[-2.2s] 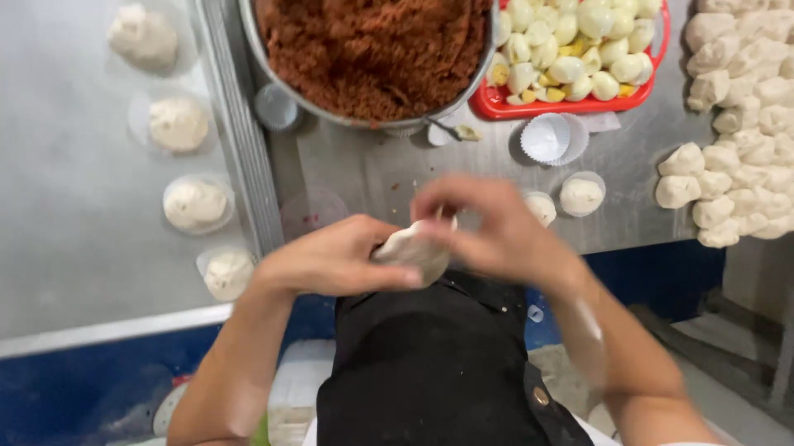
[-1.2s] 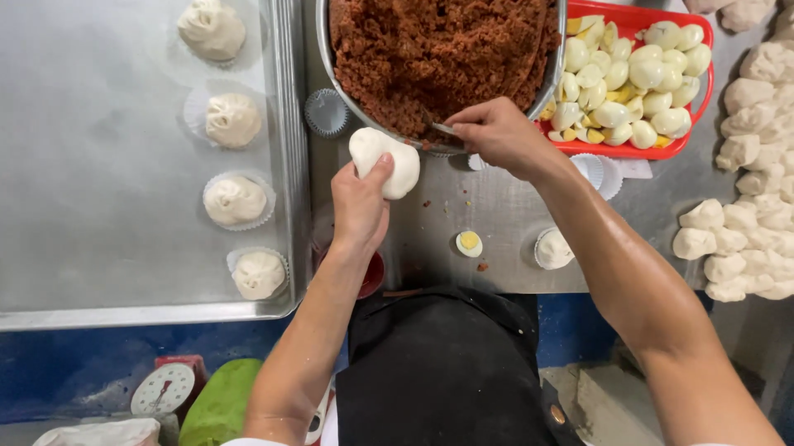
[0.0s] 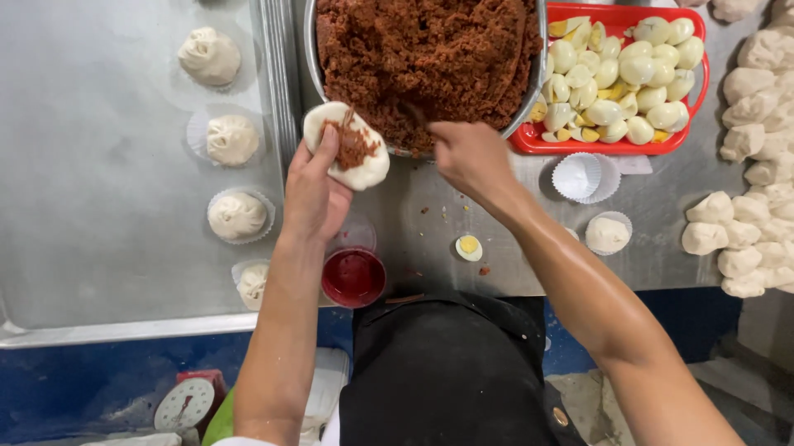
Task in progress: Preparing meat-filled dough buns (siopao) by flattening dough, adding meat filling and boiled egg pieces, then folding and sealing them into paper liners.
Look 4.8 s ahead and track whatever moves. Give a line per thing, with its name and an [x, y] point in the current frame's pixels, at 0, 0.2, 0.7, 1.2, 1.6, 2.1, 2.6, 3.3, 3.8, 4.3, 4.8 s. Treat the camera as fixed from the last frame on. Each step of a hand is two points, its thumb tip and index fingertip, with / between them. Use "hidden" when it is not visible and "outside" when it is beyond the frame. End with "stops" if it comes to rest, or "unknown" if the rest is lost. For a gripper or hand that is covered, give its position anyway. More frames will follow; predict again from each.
dough bun wrapper: [347, 145] [348, 161] [407, 127] [402, 137] [402, 146] [408, 149] [405, 156] [450, 246] [458, 243] [458, 240] [465, 234]
metal spoon: [424, 121] [434, 122] [435, 135] [470, 126] [469, 143] [480, 140] [476, 144] [507, 163] stops
boiled egg half: [469, 247] [469, 247] [469, 247] [469, 247] [469, 247] [469, 247] [469, 247] [478, 245] [486, 234] [487, 229] [481, 233]
left hand: [327, 130]/[342, 115] [330, 144]/[343, 130] [389, 113]/[408, 100] [405, 132]/[400, 111] [405, 137]/[403, 117] [388, 127]/[409, 114] [389, 144]/[402, 122] [453, 245]/[456, 225] [464, 237]/[468, 227] [463, 231]/[466, 219] [472, 229]/[474, 214]
right hand: [445, 141]/[430, 127] [454, 128]/[442, 120] [462, 181]/[455, 149] [492, 179]/[488, 144] [488, 190]/[481, 157] [494, 186]/[491, 158] [492, 168]/[482, 149] [479, 246]/[487, 237] [497, 238]/[491, 226] [492, 237]/[496, 222] [485, 253]/[486, 232]

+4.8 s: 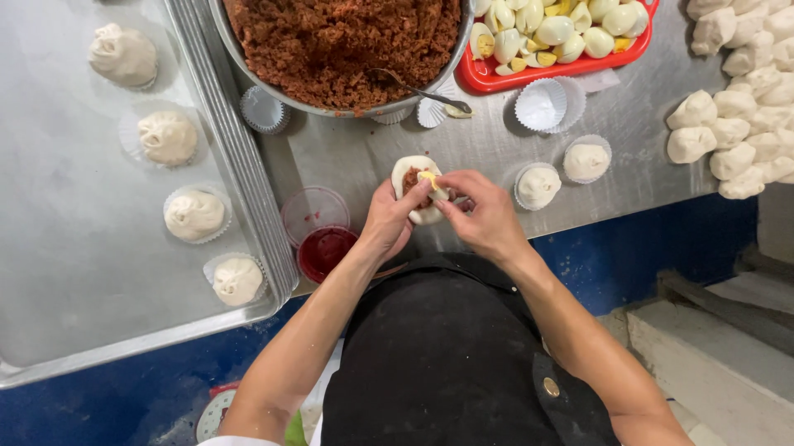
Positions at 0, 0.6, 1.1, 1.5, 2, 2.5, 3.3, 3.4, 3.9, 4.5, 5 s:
dough bun wrapper: [419, 188] [425, 193] [413, 175] [427, 201] [435, 212] [427, 191] [428, 180] [431, 180] [425, 192] [433, 202] [438, 199]
boiled egg half: [431, 182] [425, 189] [419, 182] [427, 199] [432, 205] [433, 194] hidden hidden hidden hidden hidden
left hand: [422, 181]/[427, 167] [428, 194]/[432, 168] [423, 193]/[411, 154] [437, 211]/[433, 172] [444, 211]/[451, 187] [417, 202]/[410, 157] [416, 201]/[414, 151] [417, 198]/[422, 155] [394, 199]/[414, 147] [403, 202]/[440, 178] [412, 176]/[451, 176]
right hand: [439, 202]/[436, 180] [449, 192]/[448, 179] [453, 201]/[459, 184] [460, 206]/[465, 191] [455, 224]/[465, 176] [447, 206]/[459, 192] [440, 197]/[450, 175] [442, 204]/[454, 175] [452, 208]/[455, 192] [453, 218]/[458, 200] [451, 215]/[461, 181]

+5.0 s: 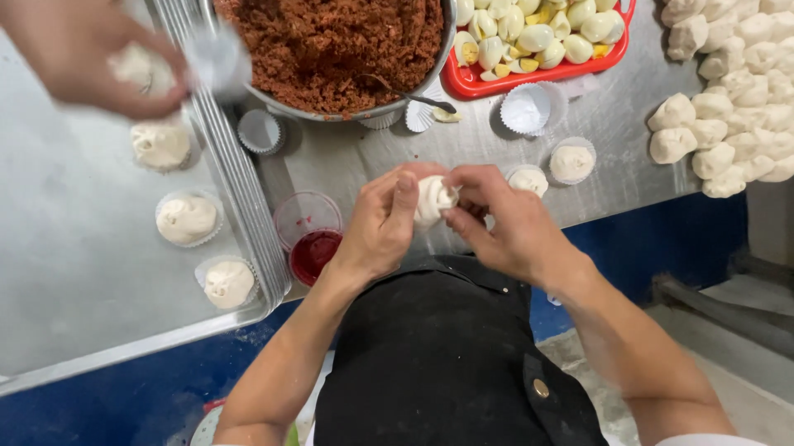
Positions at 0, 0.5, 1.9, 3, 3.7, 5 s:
dough bun wrapper: [432, 199] [430, 192] [430, 203] [420, 224] [488, 130] [602, 183]
dough bun wrapper: [671, 145] [671, 145] [671, 145] [671, 145] [671, 145] [649, 138]
white paper liner: [525, 109] [525, 109] [525, 109] [525, 109] [484, 139] [602, 188]
left hand: [404, 176]/[444, 176] [396, 172]/[439, 164] [394, 176]/[441, 186] [390, 179]/[425, 179] [460, 111]/[474, 120] [448, 155]/[457, 159]
right hand: [446, 215]/[454, 181] [449, 200]/[456, 184] [440, 208]/[438, 185] [419, 246]/[418, 189] [488, 139]/[493, 111] [641, 150]/[645, 141]

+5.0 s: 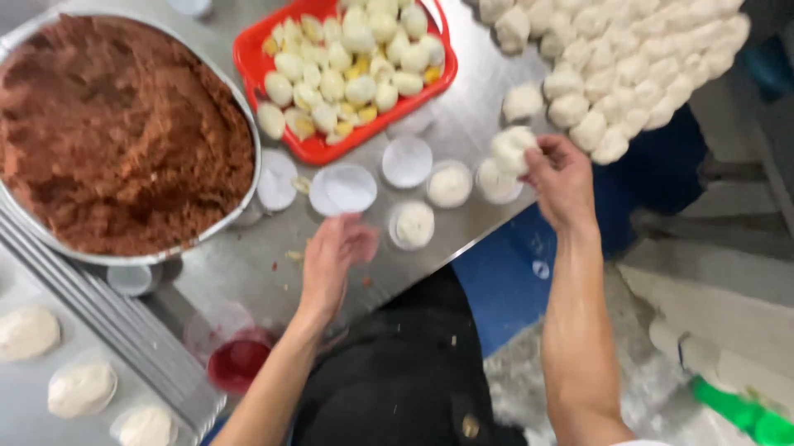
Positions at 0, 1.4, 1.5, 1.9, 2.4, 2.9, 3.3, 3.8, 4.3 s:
dough bun wrapper: [514, 150] [250, 345] [275, 341] [234, 306] [196, 267] [198, 264] [150, 246] [157, 293] [150, 254]
metal spoon: [277, 185] [277, 185] [277, 185] [266, 169] [253, 191] [254, 185] [246, 207] [239, 189] [219, 222]
left hand: [335, 223]/[354, 217] [285, 366]/[309, 319] [284, 346]/[298, 326] [224, 303]/[254, 289] [187, 259]/[195, 244] [175, 261]/[193, 234] [131, 246]/[150, 218] [151, 286]/[153, 268] [129, 248]/[146, 225]
right hand: [526, 151]/[528, 140] [266, 331]/[258, 320] [245, 281]/[237, 258] [264, 192]/[269, 187] [237, 208]/[230, 206] [258, 201]/[246, 194] [261, 238]/[230, 226] [241, 199]/[238, 194] [237, 253]/[199, 240]

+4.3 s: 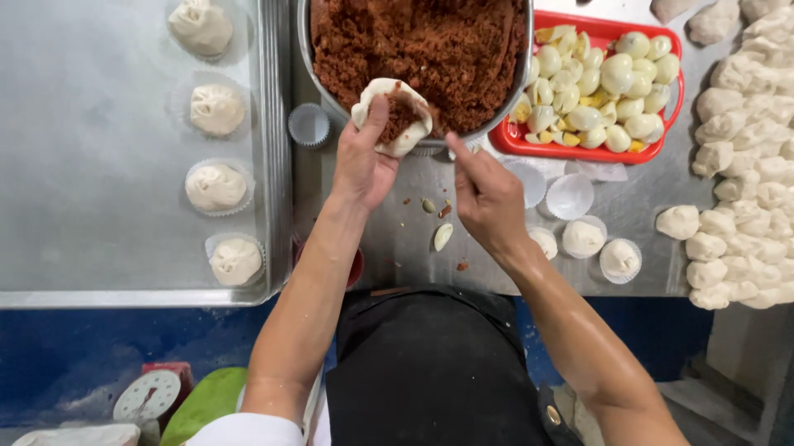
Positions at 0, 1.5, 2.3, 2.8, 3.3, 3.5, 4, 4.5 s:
dough bun wrapper: [392, 116] [403, 129] [396, 178] [404, 214] [432, 223] [432, 228] [395, 211] [391, 207]
metal spoon: [439, 129] [457, 133] [474, 125] stops
boiled egg white wedge: [443, 237] [443, 237] [451, 235] [452, 223] [438, 230] [431, 231] [392, 212] [390, 208]
left hand: [377, 99]/[394, 90] [400, 125]/[408, 109] [379, 164]/[396, 154] [399, 204]/[408, 198] [438, 227]/[444, 212] [436, 231]/[442, 212] [389, 215]/[399, 187] [384, 210]/[392, 186]
right hand: [456, 164]/[449, 134] [479, 188]/[474, 158] [453, 231]/[462, 222] [447, 232]/[454, 215] [454, 240]/[452, 222] [456, 235]/[458, 218] [466, 205]/[464, 189] [439, 206]/[450, 184]

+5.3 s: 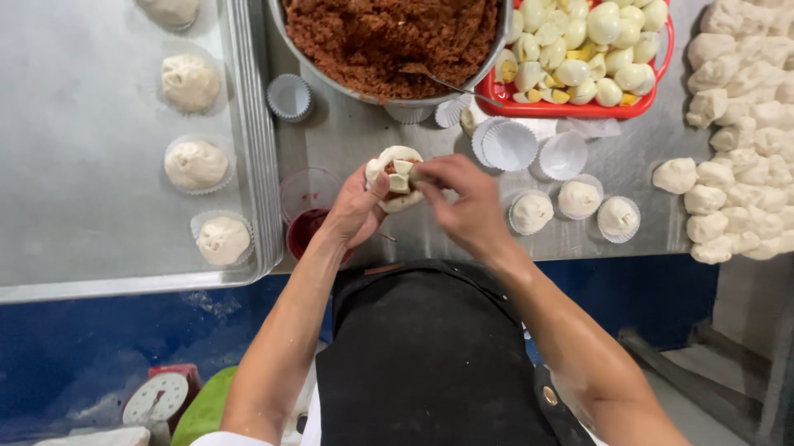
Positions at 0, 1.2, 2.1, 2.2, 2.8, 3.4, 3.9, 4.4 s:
dough bun wrapper: [397, 178] [418, 185] [427, 199] [428, 200] [427, 213] [418, 202] [424, 197] [433, 202]
boiled egg white wedge: [398, 177] [422, 180] hidden hidden hidden hidden hidden hidden
left hand: [380, 174]/[403, 157] [423, 196]/[425, 161] [434, 200]/[442, 173] [437, 201]/[446, 179] [438, 209]/[453, 195] [391, 170]/[412, 168] [417, 202]/[429, 175] [418, 186]/[433, 178]
right hand: [422, 183]/[417, 166] [446, 192]/[449, 181] [452, 205]/[457, 178] [450, 207]/[453, 176] [438, 230]/[431, 209] [438, 218]/[437, 205] [428, 210]/[434, 184] [430, 212]/[432, 187]

